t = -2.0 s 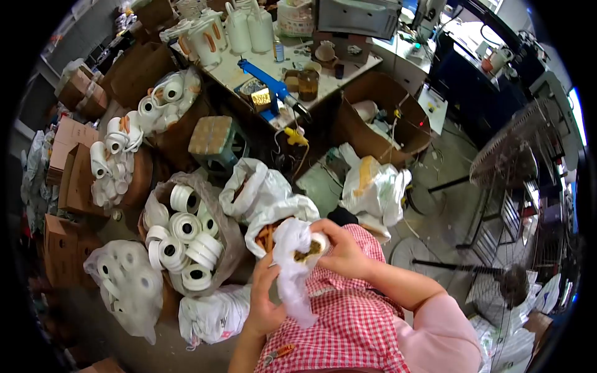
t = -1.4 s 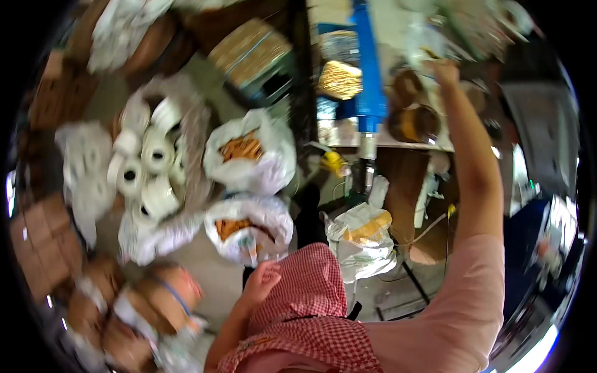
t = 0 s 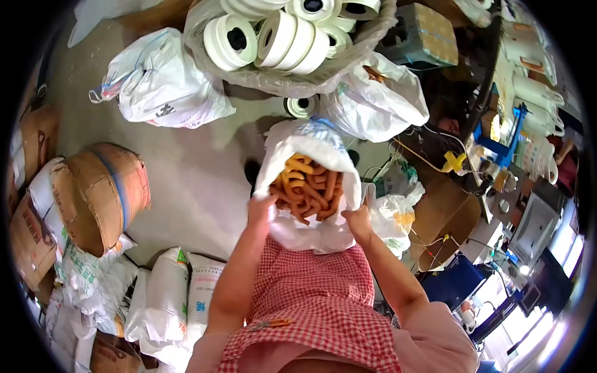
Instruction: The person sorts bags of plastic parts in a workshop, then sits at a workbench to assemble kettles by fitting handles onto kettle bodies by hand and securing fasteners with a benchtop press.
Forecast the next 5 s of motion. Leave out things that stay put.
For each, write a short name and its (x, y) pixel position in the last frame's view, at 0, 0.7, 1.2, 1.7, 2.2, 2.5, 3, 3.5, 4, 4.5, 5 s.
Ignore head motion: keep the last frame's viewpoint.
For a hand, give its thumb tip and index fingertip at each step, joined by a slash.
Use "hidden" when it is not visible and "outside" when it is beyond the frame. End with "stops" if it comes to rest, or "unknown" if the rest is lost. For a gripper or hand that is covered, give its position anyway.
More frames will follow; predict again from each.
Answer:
blue-printed white sack of orange handles: (306, 186) (278, 177) (277, 174) (279, 171) (275, 164) stops
green-printed white sack of orange handles: (375, 99) (375, 99) (375, 99) (375, 99) (376, 132) (362, 131) (389, 146) (476, 269) (102, 365) (175, 194) (191, 167)
white plastic ring base with black centre: (300, 104) (304, 124) (322, 93) (353, 44) (338, 24) stops
left hand: (275, 198)/(272, 191) (241, 214)/(239, 212) (245, 211)/(242, 209) (246, 214)/(243, 209) (308, 188)/(299, 172) (362, 144)/(342, 131) (386, 149)/(379, 136) unknown
right hand: (342, 213)/(342, 203) (308, 126)/(308, 124) (300, 123)/(300, 114) (382, 94)/(396, 67) (368, 189)/(366, 184) (395, 156)/(409, 159) (426, 177)/(426, 166) outside/(532, 348) unknown

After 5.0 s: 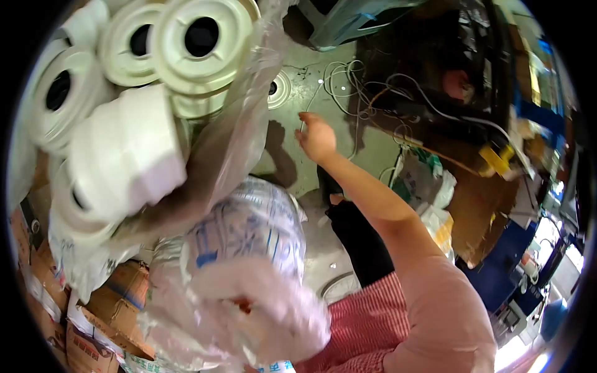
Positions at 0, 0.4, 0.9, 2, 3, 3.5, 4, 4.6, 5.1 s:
blue-printed white sack of orange handles: (254, 266) (254, 266) (254, 266) (366, 276) (383, 137) stops
green-printed white sack of orange handles: (173, 303) (172, 313) (172, 325) (181, 325) (181, 325) (180, 335) (188, 350) hidden hidden
white plastic ring base with black centre: (274, 89) (282, 105) (146, 21) (128, 26) stops
left hand: (227, 331)/(211, 332) (255, 307)/(242, 310) (217, 366)/(225, 355) (321, 371)/(304, 353) (347, 307)/(318, 307) (213, 348)/(222, 348) (202, 369)/(203, 358) unknown
right hand: (300, 127)/(299, 119) (280, 126)/(283, 116) (205, 221)/(225, 98) (453, 287)/(445, 282) (479, 240)/(495, 222) (165, 342)/(140, 330) (189, 361)/(196, 355) unknown

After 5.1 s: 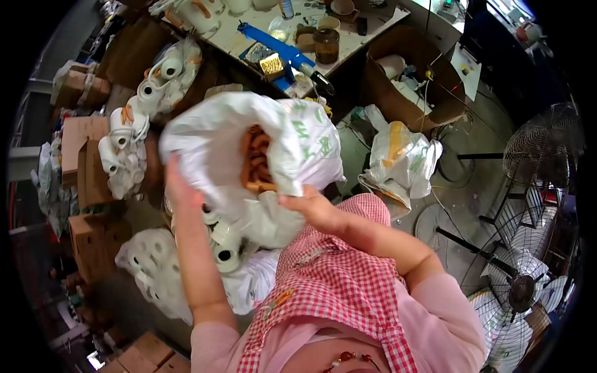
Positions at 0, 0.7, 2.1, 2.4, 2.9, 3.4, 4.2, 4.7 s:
green-printed white sack of orange handles: (254, 159) (270, 124) (277, 132) (269, 136) (282, 122) (286, 134) (251, 131) (261, 139)
left hand: (172, 154)/(184, 143) (215, 119)/(211, 120) (274, 174)/(266, 168) (231, 167)/(245, 163) (244, 135)/(223, 116) (260, 108)/(261, 111) (231, 168)/(236, 167) (261, 170)/(267, 168)
right hand: (282, 197)/(273, 192) (344, 113)/(352, 102) (296, 144)/(285, 144) (329, 142)/(313, 137) (326, 144)/(352, 126) (350, 127)/(352, 130) (281, 93)/(284, 91) (258, 109)/(255, 109)

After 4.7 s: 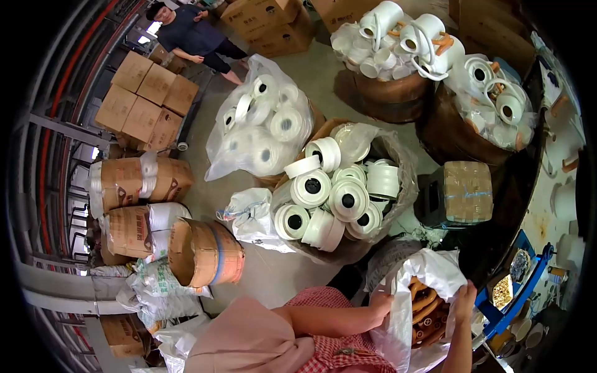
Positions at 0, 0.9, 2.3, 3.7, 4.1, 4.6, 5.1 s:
green-printed white sack of orange handles: (424, 308) (409, 315) (411, 319) (411, 313) stops
left hand: (394, 295)/(395, 297) (385, 302)/(382, 291) (448, 284)/(454, 265) (185, 228)/(186, 226) (179, 176)/(180, 178) (201, 88)/(203, 88) (229, 39)/(232, 41)
right hand: (459, 289)/(461, 280) (402, 355)/(406, 367) (447, 352)/(445, 354) (245, 269)/(254, 277) (180, 145)/(185, 145) (203, 114)/(210, 113) (246, 78)/(252, 76)

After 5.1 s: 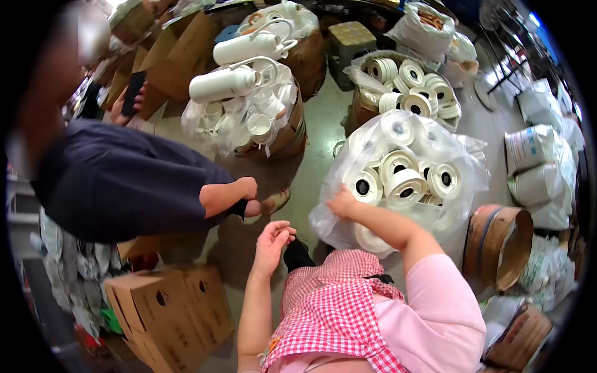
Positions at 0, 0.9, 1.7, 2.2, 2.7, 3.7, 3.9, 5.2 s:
white plastic ring base with black centre: (340, 149) (340, 149) (343, 69) (378, 42) hidden hidden hidden hidden
green plastic stool with cardboard-padded seat: (351, 48) (351, 48) (351, 48) (351, 48) (353, 43) (358, 53) (359, 57) (365, 62)
left hand: (286, 231)/(288, 223) (279, 152)/(272, 143) (294, 139)/(288, 134) (331, 58)/(327, 56) (326, 34)/(323, 35) (365, 35)/(368, 35) (368, 36)/(370, 37) (369, 46)/(369, 47)
right hand: (342, 210)/(333, 204) (327, 129)/(330, 131) (333, 70)/(336, 69) (357, 36)/(364, 34) (356, 25)/(366, 25) (367, 25)/(369, 28) (369, 18)/(370, 18) (369, 19)/(369, 16)

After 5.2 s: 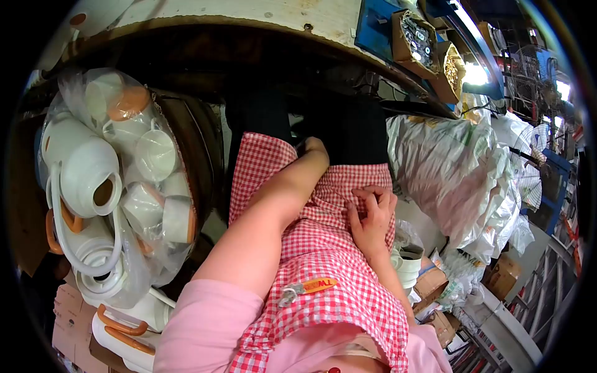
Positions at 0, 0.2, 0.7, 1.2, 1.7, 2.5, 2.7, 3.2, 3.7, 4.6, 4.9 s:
green plastic stool with cardboard-padded seat: (297, 135) (278, 141) hidden hidden hidden hidden hidden hidden hidden hidden hidden
white kettle body with carry handle: hidden hidden hidden hidden hidden outside (245, 129) (269, 141) (263, 127) (282, 114) (278, 114)
small brass rivet: hidden hidden hidden hidden hidden hidden hidden hidden (443, 59) outside outside
left hand: (318, 158)/(315, 149) (310, 161)/(309, 153) (298, 165)/(292, 153) (304, 156)/(298, 151) unknown
right hand: (356, 204)/(361, 193) (355, 196)/(363, 180) (365, 150)/(385, 127) (366, 157)/(385, 138) (363, 159)/(387, 134) (424, 128)/(393, 85) (409, 182)/(386, 167) (461, 72)/(460, 68) (447, 64)/(446, 63) outside outside

